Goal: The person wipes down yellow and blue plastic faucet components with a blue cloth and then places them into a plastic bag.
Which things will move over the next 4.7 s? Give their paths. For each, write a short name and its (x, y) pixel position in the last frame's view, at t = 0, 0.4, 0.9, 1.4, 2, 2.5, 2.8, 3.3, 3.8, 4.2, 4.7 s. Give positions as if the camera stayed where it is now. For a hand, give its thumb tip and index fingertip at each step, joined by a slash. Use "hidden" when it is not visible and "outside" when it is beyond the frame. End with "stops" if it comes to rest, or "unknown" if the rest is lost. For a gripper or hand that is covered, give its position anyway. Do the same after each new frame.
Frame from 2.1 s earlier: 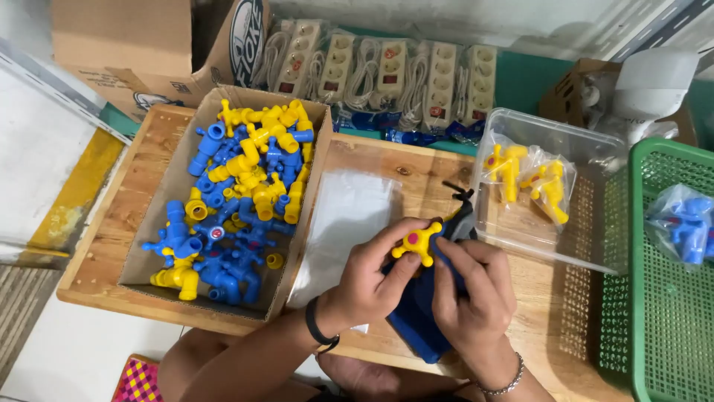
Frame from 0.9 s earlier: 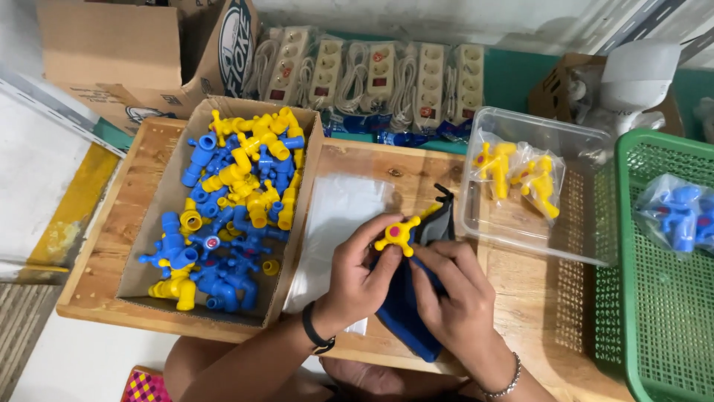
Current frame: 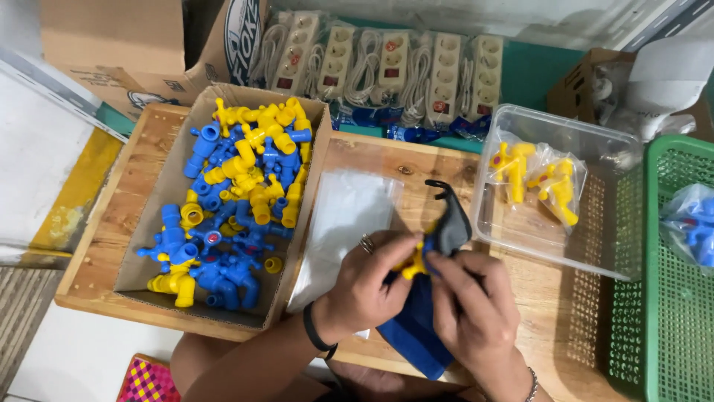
yellow plastic faucet: (416, 259) (418, 256) (397, 263) (425, 261) (410, 245) (408, 240) (413, 245) (415, 255) (409, 255) (405, 249) (399, 237)
left hand: (408, 259)/(417, 234) (416, 262)/(413, 236) (406, 251)/(413, 233) (413, 265)/(414, 235) (411, 257)/(408, 230) (407, 246)/(414, 230) (416, 258)/(420, 234) (421, 276)/(418, 237) (407, 255)/(414, 230) (402, 246)/(406, 231) (402, 244)/(406, 227)
right hand: (439, 271)/(438, 254) (442, 270)/(447, 253) (425, 280)/(424, 265) (461, 260)/(461, 246) (446, 261)/(456, 243) (443, 264)/(448, 254) (441, 258)/(445, 234) (455, 257)/(463, 252) (442, 266)/(442, 255) (443, 274)/(429, 265) (448, 277)/(421, 272)

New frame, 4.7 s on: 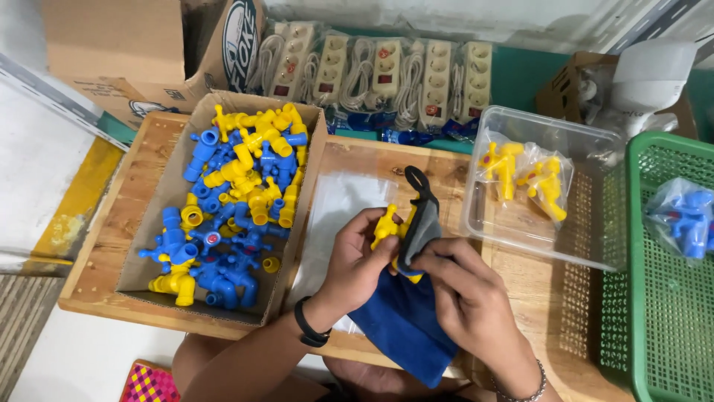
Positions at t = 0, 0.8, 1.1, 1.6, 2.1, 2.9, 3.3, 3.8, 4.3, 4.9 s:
yellow plastic faucet: (393, 233) (415, 252) (422, 258) (406, 234) (413, 244) (405, 230) (423, 267) (400, 263) (411, 264) (418, 267)
blue cloth: (411, 303) (429, 302) (421, 313) (411, 316) (417, 317) (412, 311) (434, 305) (411, 306) (417, 313) (440, 310)
left hand: (395, 239)/(400, 224) (403, 252)/(410, 235) (408, 260)/(420, 240) (391, 242)/(406, 226) (399, 254)/(405, 233) (391, 235)/(402, 230) (405, 266)/(420, 263) (393, 241)/(421, 248) (400, 244)/(420, 239) (406, 255)/(424, 250)
right hand: (439, 270)/(413, 266) (472, 242)/(484, 219) (457, 254)/(453, 248) (439, 272)/(432, 256) (442, 273)/(454, 259) (427, 278)/(436, 274) (457, 268)/(459, 245) (415, 299)/(419, 284) (438, 270)/(432, 257) (463, 278)/(477, 290)

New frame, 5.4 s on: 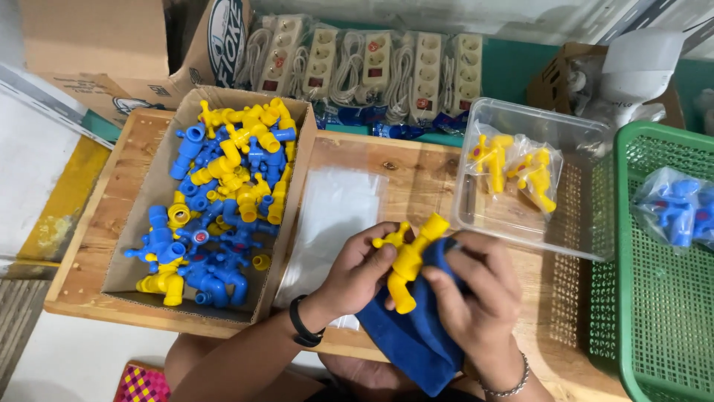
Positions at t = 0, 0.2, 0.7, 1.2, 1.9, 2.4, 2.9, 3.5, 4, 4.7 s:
yellow plastic faucet: (407, 258) (400, 249) (410, 264) (396, 268) (398, 271) (408, 251) (404, 248) (420, 250) (418, 253) (412, 241)
left hand: (392, 250)/(416, 239) (382, 239)/(406, 223) (396, 250)/(421, 239) (388, 248)/(412, 243) (384, 257)/(405, 248) (411, 269)/(409, 234) (397, 268)/(400, 229) (404, 273)/(417, 230) (407, 268)/(420, 232) (406, 260)/(405, 233)
right hand: (428, 274)/(443, 255) (425, 269)/(432, 247) (446, 258)/(455, 253) (445, 284)/(444, 265) (460, 265)/(446, 257) (465, 251)/(476, 230) (423, 272)/(430, 252) (447, 257)/(451, 247) (449, 255)/(449, 244) (422, 278)/(425, 259)

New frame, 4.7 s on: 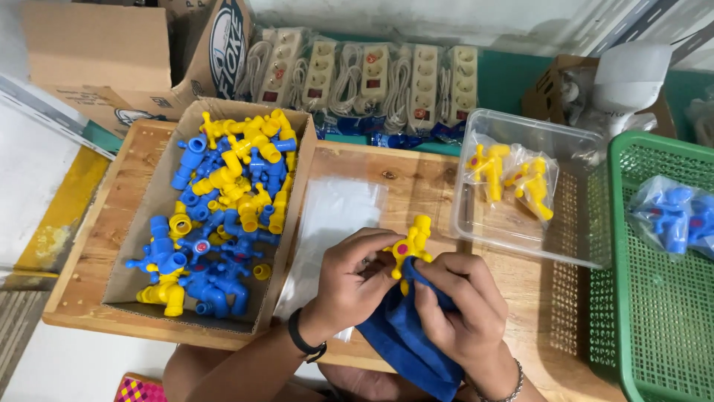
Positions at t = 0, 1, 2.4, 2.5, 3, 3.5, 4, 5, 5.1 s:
yellow plastic faucet: (411, 247) (403, 246) (393, 255) (398, 257) (402, 252) stops
blue cloth: (408, 327) (414, 320) (412, 318) (416, 317) (415, 314) (411, 324) (411, 322) (413, 309) (410, 308)
left hand: (405, 266)/(404, 239) (399, 265)/(410, 238) (411, 272)/(391, 239) (413, 272)/(404, 241) (400, 262)/(401, 230) (404, 273)/(404, 243) (399, 267)/(400, 239) (394, 267)/(388, 234) (392, 262)/(387, 232)
right hand: (421, 284)/(424, 265) (430, 271)/(435, 258) (431, 268)/(431, 254) (435, 261)/(438, 249) (431, 259)/(436, 246) (429, 264)/(432, 252) (422, 270)/(423, 258) (454, 255)/(462, 252) (445, 260)/(455, 258)

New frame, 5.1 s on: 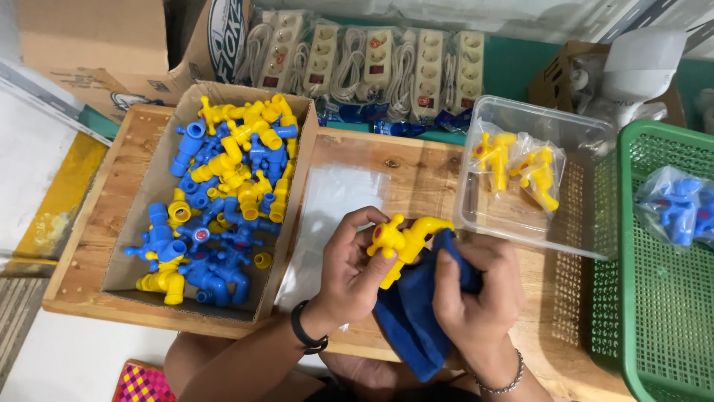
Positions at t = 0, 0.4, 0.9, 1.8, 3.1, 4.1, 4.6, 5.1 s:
yellow plastic faucet: (404, 242) (399, 242) (399, 239) (403, 231) (401, 229) (380, 224) (383, 229) (411, 236)
blue cloth: (413, 299) (412, 300) (415, 301) (402, 318) (411, 308) (394, 324) (397, 327) (410, 311)
left hand: (395, 253)/(390, 223) (385, 248)/(384, 220) (389, 249)/(385, 218) (388, 237)/(387, 212) (393, 248)/(389, 215) (362, 224)/(405, 226) (363, 232)/(392, 222) (409, 257)/(402, 230)
right hand: (449, 252)/(459, 249) (463, 247)/(469, 242) (461, 252)/(465, 247) (397, 283)/(396, 268) (426, 256)/(434, 239) (398, 285)/(400, 268) (398, 272)/(396, 262) (444, 249)/(453, 243)

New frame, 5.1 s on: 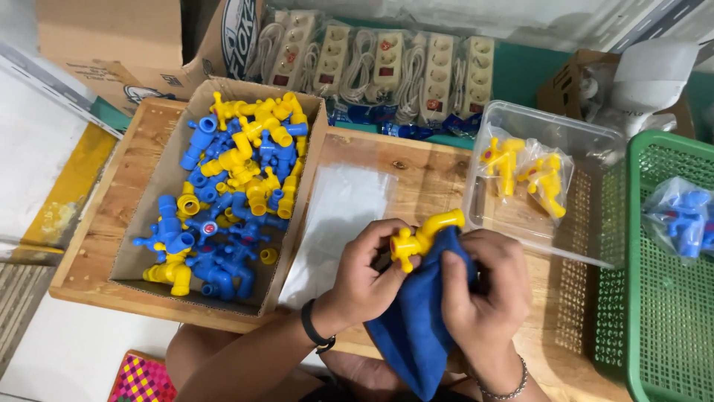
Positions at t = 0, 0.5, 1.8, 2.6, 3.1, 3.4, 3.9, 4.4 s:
blue cloth: (417, 312) (411, 319) (412, 318) (418, 316) (409, 321) stops
left hand: (417, 258)/(411, 231) (408, 260)/(396, 215) (404, 243)/(411, 219) (408, 257)/(409, 234) (402, 252)/(411, 233) (404, 253)/(415, 237) (404, 255)/(415, 237) (412, 263)/(402, 242)
right hand: (453, 252)/(462, 246) (430, 270)/(435, 258) (422, 280)/(418, 252) (449, 270)/(457, 247) (428, 284)/(431, 258) (429, 266)/(426, 247) (430, 277)/(432, 256) (433, 270)/(439, 254)

